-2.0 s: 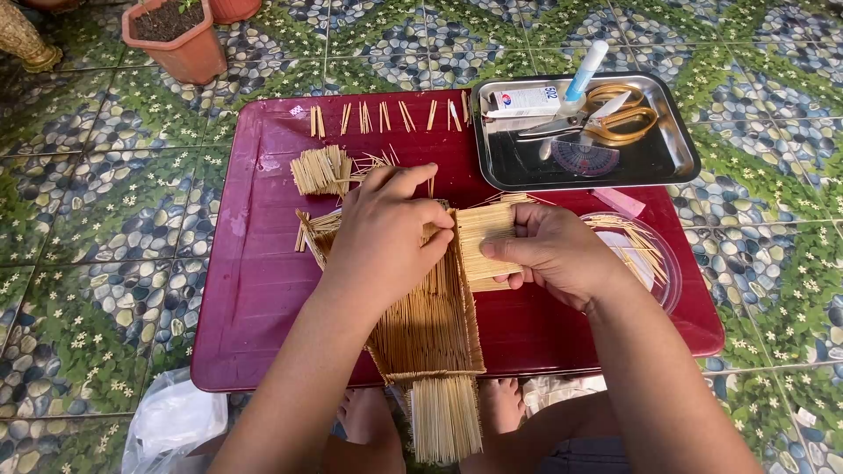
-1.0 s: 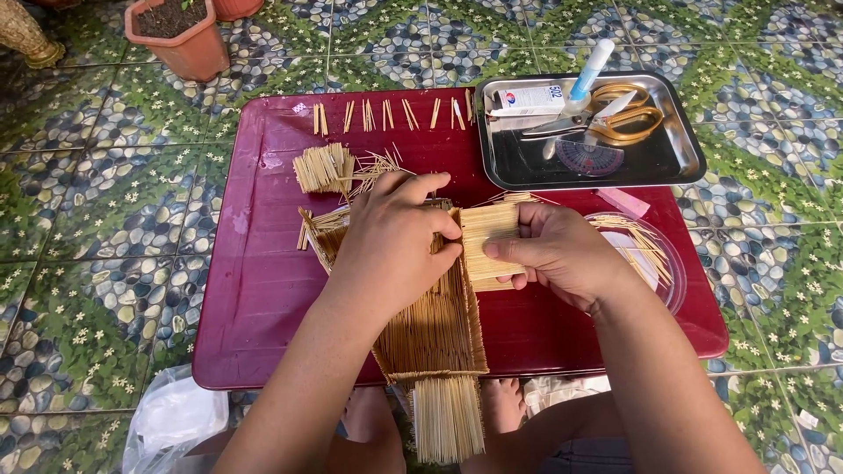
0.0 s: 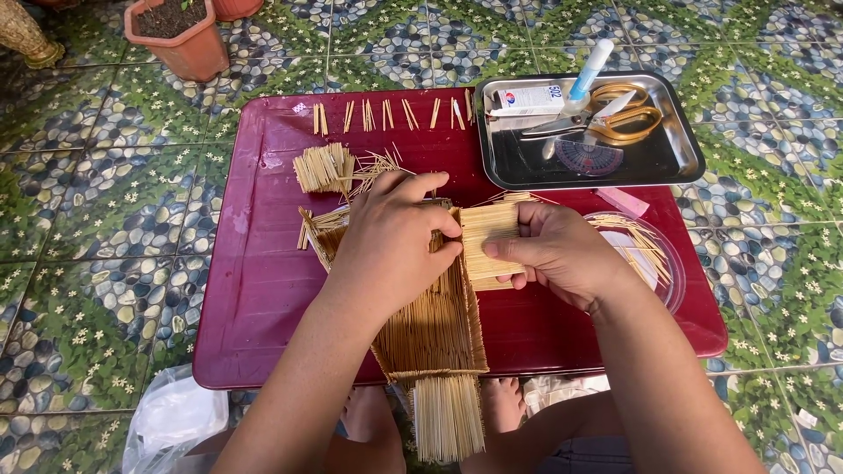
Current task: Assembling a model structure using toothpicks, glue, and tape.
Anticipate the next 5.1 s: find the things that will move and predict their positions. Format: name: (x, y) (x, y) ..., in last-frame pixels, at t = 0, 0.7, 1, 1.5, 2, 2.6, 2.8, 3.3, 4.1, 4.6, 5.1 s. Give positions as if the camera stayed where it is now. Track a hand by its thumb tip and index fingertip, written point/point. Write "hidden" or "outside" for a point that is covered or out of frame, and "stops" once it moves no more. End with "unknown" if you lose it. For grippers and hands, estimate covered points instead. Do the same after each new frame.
left hand: (449, 247)/(451, 235) (448, 243)/(451, 218) stops

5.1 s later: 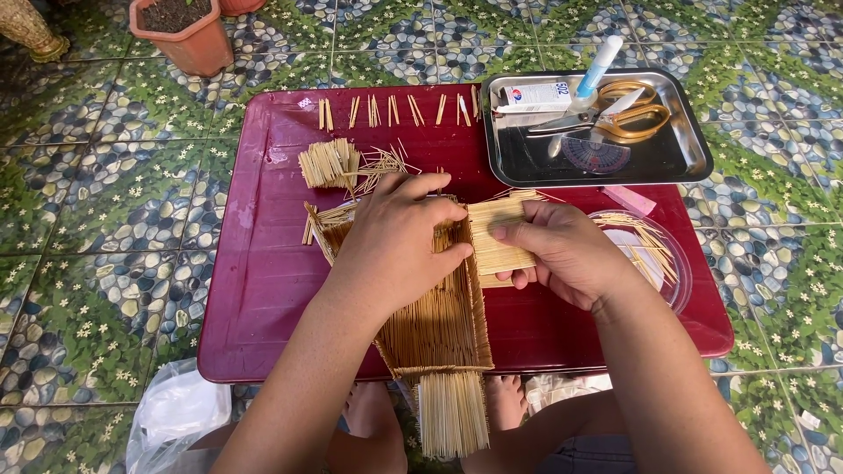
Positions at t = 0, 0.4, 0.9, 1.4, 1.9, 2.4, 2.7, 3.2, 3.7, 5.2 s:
toothpick house model on white base: (428, 317) (428, 317) (428, 317) (428, 317) (428, 317) (428, 317) (428, 317) (428, 317) (428, 317) (415, 305)
square taped toothpick panel: (501, 236) (500, 236) (500, 236) (501, 236) (501, 236) (500, 235) (503, 238) (505, 236) (505, 236) (518, 220)
left hand: (457, 249)/(456, 219) (457, 250)/(456, 221) (457, 248)/(456, 219) (456, 249)/(457, 219) (453, 246)/(454, 218) (451, 248)/(450, 219) (418, 239)/(424, 212) (381, 212)/(386, 191) (379, 213)/(388, 193) (398, 397)/(424, 372)
right hand: (500, 234)/(498, 229) (501, 233)/(497, 230) (500, 234)/(496, 229) (499, 233)/(497, 228) (499, 234)/(497, 230) (500, 232)/(498, 231) (501, 228)/(498, 229) (503, 227)/(500, 226) (505, 227)/(499, 225) (523, 212)/(511, 210)

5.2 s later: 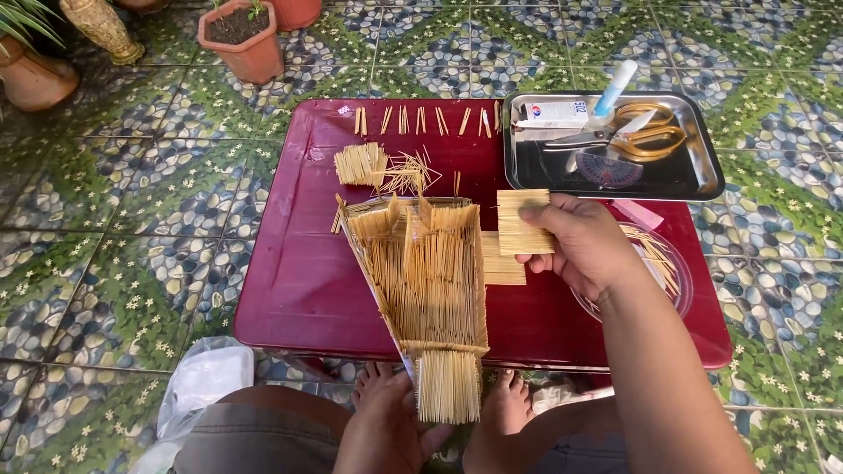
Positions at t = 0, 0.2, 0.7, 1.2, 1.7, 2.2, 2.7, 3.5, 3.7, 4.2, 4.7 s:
toothpick house model on white base: (427, 298) (427, 300) (420, 316) (431, 334) (235, 226) (401, 322) (438, 311) stops
square taped toothpick panel: (526, 221) (528, 222) (530, 219) (529, 217) (532, 217) (542, 209) stops
left hand: (404, 379)/(430, 360) (405, 377)/(428, 370) (398, 397)/(413, 373) (398, 421)/(415, 381) (210, 314)/(239, 300) (360, 397)/(382, 367) (319, 330)/(330, 324) (304, 173)/(307, 147) (257, 169)/(244, 158) (318, 160)/(311, 139) (295, 211)/(311, 200)
right hand: (530, 214)/(520, 212) (534, 215)/(525, 213) (536, 210)/(527, 211) (537, 208)/(527, 209) (537, 207)/(528, 206) (550, 201)/(541, 199) stops

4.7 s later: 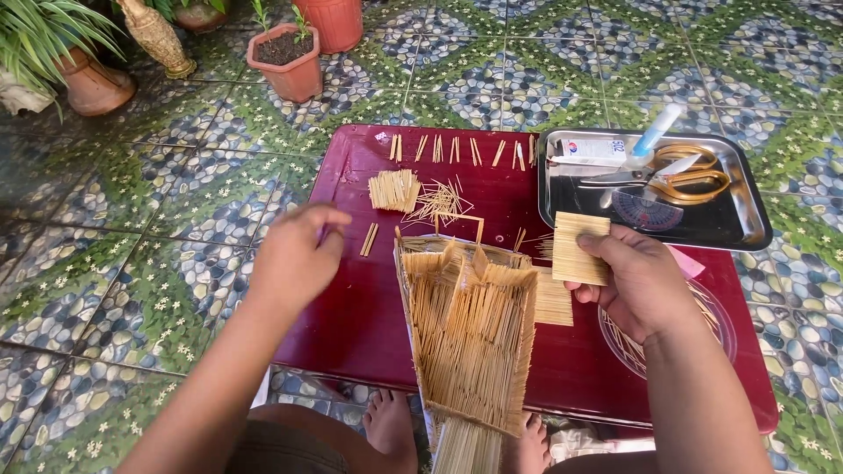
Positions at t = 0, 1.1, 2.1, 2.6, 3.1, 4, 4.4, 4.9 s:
toothpick house model on white base: (469, 348) (470, 348) (280, 166) (327, 175) stops
square taped toothpick panel: (581, 249) (577, 250) (577, 248) (577, 250) (574, 251) (512, 284) (497, 294) (498, 291)
left hand: (329, 237)/(344, 226) (435, 434)/(454, 409) (258, 222)/(274, 211) (300, 226)/(305, 216) (287, 240)/(288, 212) (470, 239)/(480, 229) (491, 274)/(489, 272) (487, 286)/(487, 274)
right hand: (590, 242)/(579, 237) (586, 243)/(577, 238) (584, 243)/(574, 236) (584, 243)/(575, 238) (582, 244)/(572, 237) (513, 273)/(510, 272) (492, 289)/(496, 281) (495, 283)/(499, 281)

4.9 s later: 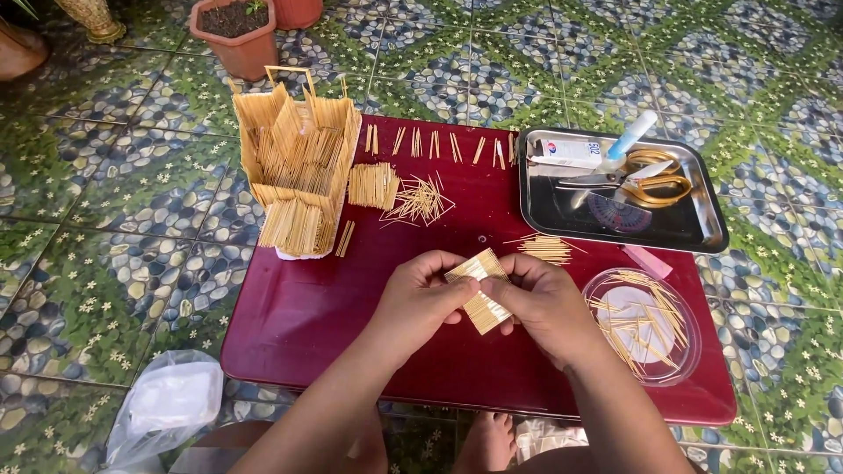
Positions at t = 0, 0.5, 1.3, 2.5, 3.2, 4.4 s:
square taped toothpick panel: (483, 291) (485, 288) (482, 284) (468, 283) (442, 269) (448, 270)
left hand: (472, 287)/(471, 273) (477, 292)/(474, 267) (480, 288)/(472, 282) (471, 277)/(462, 273) (454, 261)/(441, 253) (455, 272)/(438, 256)
right hand: (482, 283)/(483, 280) (487, 281)/(491, 284) (489, 285)/(491, 281) (518, 267)/(527, 259) (524, 317)/(536, 271) (517, 286)/(514, 246)

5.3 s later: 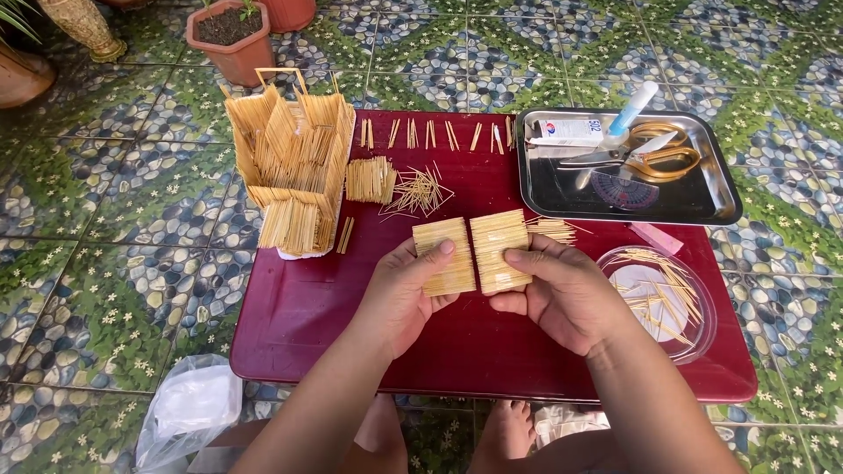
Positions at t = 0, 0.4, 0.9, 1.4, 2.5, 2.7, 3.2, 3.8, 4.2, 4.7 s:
square taped toothpick panel: (502, 252) (501, 256) (507, 253) (505, 254) (503, 254) (502, 254) (497, 257) (488, 262) stops
left hand: (454, 245)/(448, 243) (461, 259)/(453, 237) (462, 260)/(449, 234) (459, 261)/(447, 238) (461, 262)/(448, 243) (463, 263)/(451, 244) (466, 265)/(457, 244) (455, 252)/(458, 245) (454, 255)/(450, 224) (462, 265)/(452, 206)
right hand: (513, 256)/(499, 245) (506, 262)/(501, 250) (500, 260)/(498, 246) (499, 259)/(498, 254) (499, 257)/(496, 252) (499, 259)/(496, 255) (494, 260)/(490, 258) (488, 262)/(478, 260) stops

